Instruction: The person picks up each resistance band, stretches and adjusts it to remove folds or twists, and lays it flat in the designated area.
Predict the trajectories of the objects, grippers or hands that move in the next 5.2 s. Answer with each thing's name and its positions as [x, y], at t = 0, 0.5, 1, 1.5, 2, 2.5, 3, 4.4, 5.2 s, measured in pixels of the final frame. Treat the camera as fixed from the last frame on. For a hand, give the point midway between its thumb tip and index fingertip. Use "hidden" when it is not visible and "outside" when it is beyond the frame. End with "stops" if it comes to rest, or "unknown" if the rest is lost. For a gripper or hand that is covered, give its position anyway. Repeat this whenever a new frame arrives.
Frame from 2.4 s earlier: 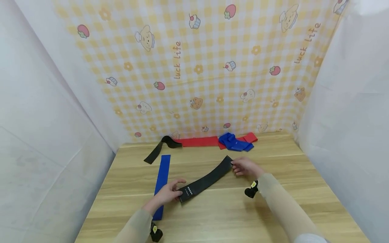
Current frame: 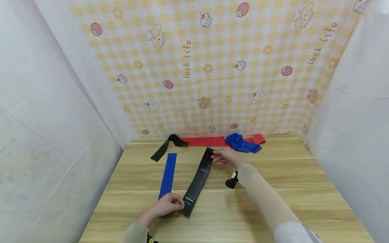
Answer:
black resistance band: [199, 180] [198, 179] [197, 181] [194, 182] [190, 182] [185, 182] [183, 182] stops
left hand: [181, 210] [182, 209] [182, 211] [181, 212] [179, 213] [175, 213] stops
right hand: [211, 152] [210, 151] [207, 152] [201, 151] [196, 149] [191, 149] [187, 150] [185, 154] [183, 154]

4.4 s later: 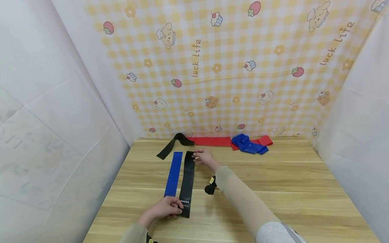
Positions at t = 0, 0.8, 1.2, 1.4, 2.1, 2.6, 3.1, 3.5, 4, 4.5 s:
left hand: [180, 213] [180, 213] [180, 213] [180, 213] [181, 214] [180, 214] [181, 214] [181, 213] [178, 199] [167, 169]
right hand: [191, 153] [189, 153] [189, 155] [189, 157] [189, 158] [188, 159] [189, 160] [187, 163] [191, 157] [192, 151]

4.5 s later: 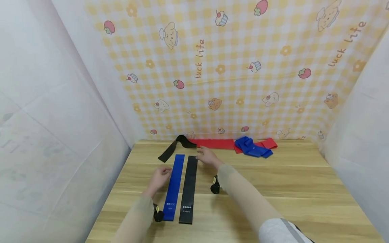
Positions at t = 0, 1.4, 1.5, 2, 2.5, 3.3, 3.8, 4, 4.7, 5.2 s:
black resistance band: [178, 138] [178, 138] [178, 138] [180, 141] [191, 146] [204, 152] [214, 160] [216, 168] [222, 172] [224, 173]
left hand: [168, 172] [166, 164] [166, 163] [172, 152] [185, 149] [195, 148] [205, 152] [209, 155] [212, 156] [205, 153]
right hand: [194, 153] [192, 160] [191, 160] [184, 149] [183, 148] [196, 141] [212, 152] [213, 159] [213, 166] [222, 180]

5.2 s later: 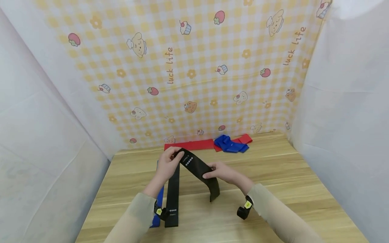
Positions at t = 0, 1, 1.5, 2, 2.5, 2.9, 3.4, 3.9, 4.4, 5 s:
black resistance band: [202, 171] [208, 194] [209, 197] [209, 198] [208, 199] [207, 198] [204, 191] [201, 186] [199, 184] [198, 185]
left hand: [181, 153] [174, 185] [172, 192] [173, 195] [173, 196] [171, 195] [170, 197] [169, 198] [171, 199] [173, 204]
right hand: [200, 177] [229, 200] [233, 199] [233, 197] [233, 198] [233, 195] [227, 178] [224, 168] [218, 162] [215, 161]

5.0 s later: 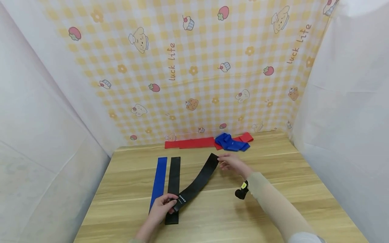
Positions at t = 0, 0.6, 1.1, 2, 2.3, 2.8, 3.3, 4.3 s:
black resistance band: [198, 184] [197, 182] [193, 181] [190, 180] [189, 179] [188, 182] stops
left hand: [174, 202] [174, 203] [175, 206] [180, 207] [181, 208] [183, 213] [183, 215] [183, 217]
right hand: [216, 159] [210, 156] [204, 152] [196, 148] [193, 147] [189, 149] [188, 151] [190, 154]

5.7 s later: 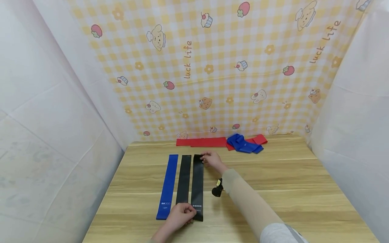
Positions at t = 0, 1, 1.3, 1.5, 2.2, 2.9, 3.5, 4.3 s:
left hand: [194, 216] [195, 217] [195, 217] [195, 217] [195, 218] [195, 218] [197, 216] [218, 174]
right hand: [200, 156] [199, 157] [199, 158] [199, 157] [199, 157] [200, 157] [232, 151] [244, 156]

